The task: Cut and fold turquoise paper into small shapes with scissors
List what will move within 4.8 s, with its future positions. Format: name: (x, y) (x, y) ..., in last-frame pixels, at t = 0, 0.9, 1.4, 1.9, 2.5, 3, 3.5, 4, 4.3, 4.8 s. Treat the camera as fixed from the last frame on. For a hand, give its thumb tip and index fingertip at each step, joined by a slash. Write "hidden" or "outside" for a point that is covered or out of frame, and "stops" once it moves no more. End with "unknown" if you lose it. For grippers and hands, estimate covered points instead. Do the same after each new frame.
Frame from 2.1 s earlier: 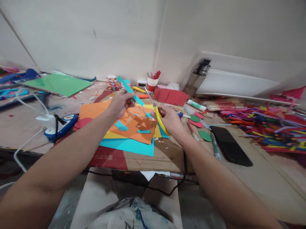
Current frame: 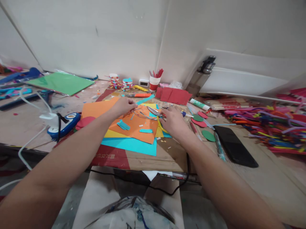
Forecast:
yellow and red handled scissors: (159, 116) (163, 122) stops
long turquoise paper strip: (145, 100) (142, 114) (144, 112) (146, 103) (149, 102) (148, 102) (147, 104) (146, 110) (147, 111) (147, 114)
small turquoise paper piece: (146, 131) (146, 131) (146, 131) (146, 131) (146, 131) (141, 133) (140, 135) (158, 114) (162, 111) (164, 111)
left hand: (138, 107)/(136, 109) (136, 105)/(132, 109) (141, 119)/(140, 114) (143, 113)/(141, 114) (145, 113)/(142, 113) (147, 108)/(149, 109) (147, 107)/(147, 109) (150, 109)/(151, 112) (152, 111)/(154, 112) (154, 110)/(155, 109)
right hand: (159, 119)/(160, 116) (149, 132)/(148, 132) (149, 132)/(148, 132) (149, 131)/(148, 132) (148, 132)/(148, 133) (148, 130)/(148, 132) (149, 130)/(149, 133) (161, 111)/(159, 113) (162, 106)/(164, 108) (160, 108)/(164, 107)

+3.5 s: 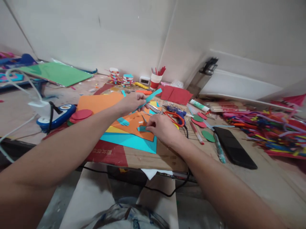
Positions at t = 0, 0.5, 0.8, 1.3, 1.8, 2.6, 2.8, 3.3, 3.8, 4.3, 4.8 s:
long turquoise paper strip: (148, 99) (147, 106) (148, 107) (149, 110) (153, 113) (148, 110) (149, 110) (152, 109) (150, 112) (145, 114) (140, 116)
small turquoise paper piece: (143, 128) (162, 106) (166, 102) (169, 101) (165, 100) (165, 99) (165, 103) (167, 101) (166, 104) (165, 108) (160, 114)
left hand: (149, 102)/(148, 105) (151, 105)/(152, 108) (154, 107)/(155, 108) (156, 105)/(157, 105) (160, 108)/(163, 107) (158, 107)/(160, 107) (160, 109)/(162, 109) (164, 103)/(161, 111) (165, 105)/(161, 113) (161, 111)/(157, 115) (157, 116)/(153, 120)
right hand: (149, 127)/(149, 130) (164, 107)/(161, 109) (165, 102)/(167, 104) (163, 103)/(167, 103) (161, 105)/(164, 106) (167, 102)/(169, 104) (165, 103)/(166, 105) (163, 103)/(168, 99) (165, 102)/(166, 105) (162, 102)/(165, 107) (159, 110)/(162, 115)

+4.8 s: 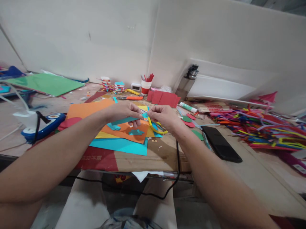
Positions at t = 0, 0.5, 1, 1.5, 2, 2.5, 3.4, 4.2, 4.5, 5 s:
yellow and red handled scissors: (152, 122) (152, 122) (152, 122) (152, 122) (152, 122) (152, 122) (152, 122) (153, 117) (151, 116) (151, 108)
long turquoise paper strip: (129, 120) (132, 119) (133, 119) (132, 117) (131, 115) (134, 114) (134, 115) (131, 108) (130, 106) (126, 100)
small turquoise paper piece: (145, 115) (147, 114) (146, 114) (146, 113) (145, 108) (146, 108) (146, 109) hidden hidden hidden
left hand: (145, 118)/(142, 123) (146, 116)/(146, 119) (147, 113)/(143, 117) (146, 114)/(143, 117) (144, 110)/(141, 114) (144, 110)/(141, 115) (143, 112)/(141, 114) (138, 104)/(136, 107) (136, 101)/(135, 104) (131, 95)/(130, 97)
right hand: (147, 113)/(151, 118) (149, 112)/(152, 117) (150, 112)/(152, 117) (150, 111)/(151, 114) (149, 105)/(151, 109) (148, 107)/(151, 110) (149, 108)/(151, 112) (153, 121)/(156, 116) (158, 122)/(156, 113) (148, 117)/(146, 106)

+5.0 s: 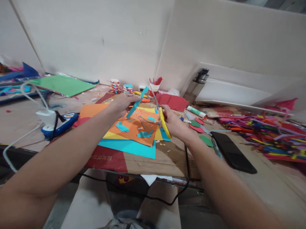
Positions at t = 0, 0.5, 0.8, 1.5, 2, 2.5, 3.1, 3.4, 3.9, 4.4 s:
yellow and red handled scissors: (160, 112) (158, 116) (157, 116) (157, 118) (162, 112) (160, 116) (168, 109) (178, 102) (176, 100) (164, 108)
long turquoise paper strip: (137, 103) (137, 105) (136, 106) (131, 115) (136, 119) stops
short turquoise paper cutting: hidden hidden hidden (143, 112) (143, 112) (143, 112) (148, 103) (161, 102) (162, 103) (152, 90)
left hand: (141, 98)/(140, 100) (143, 101)/(141, 102) (142, 101)/(141, 103) (142, 107)/(142, 107) (142, 111)/(140, 114) (140, 113)/(141, 113) (146, 103)/(145, 106) (164, 104)/(159, 107) (164, 101)/(159, 104) (152, 90)/(151, 91)
right hand: (157, 120)/(156, 109) (156, 118)/(153, 113) (155, 119)/(152, 114) (157, 122)/(152, 118) (160, 116)/(158, 116) (160, 119)/(157, 117) (161, 110)/(161, 109) (168, 103)/(171, 100) (167, 102)/(169, 100) (156, 110)/(158, 113)

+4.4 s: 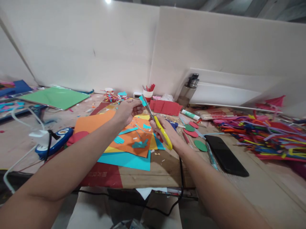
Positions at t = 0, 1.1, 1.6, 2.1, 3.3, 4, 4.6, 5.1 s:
yellow and red handled scissors: (155, 119) (154, 119) (154, 119) (164, 113) (156, 118) (154, 119) stops
short turquoise paper cutting: (142, 101) (143, 101) (143, 101) (148, 106) (143, 102) stops
left hand: (143, 102)/(142, 103) (142, 101)/(141, 103) (142, 101)/(141, 102) (148, 106)/(145, 108) (143, 103)/(141, 104) stops
right hand: (148, 122)/(150, 123) (147, 123)/(152, 127) (147, 123)/(152, 129) (155, 113)/(158, 113) (149, 120)/(151, 122) (146, 122)/(148, 124) (146, 121)/(150, 126) (146, 122)/(150, 126)

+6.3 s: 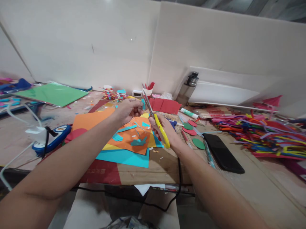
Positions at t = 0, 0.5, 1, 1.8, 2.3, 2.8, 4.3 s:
yellow and red handled scissors: (154, 116) (153, 117) (153, 117) (165, 109) (167, 107) hidden (160, 114)
short turquoise paper cutting: (143, 104) (142, 104) (142, 104) (149, 112) (156, 116) (146, 104) (146, 106)
left hand: (144, 105)/(142, 106) (143, 106)/(140, 106) (143, 106)/(140, 106) (146, 115)/(145, 113) (157, 119)/(154, 117) (148, 105)/(146, 105) (148, 108)/(145, 111)
right hand: (147, 119)/(151, 123) (145, 120)/(148, 123) (145, 120)/(150, 125) (155, 111)/(160, 109) (157, 112)/(163, 106) unknown

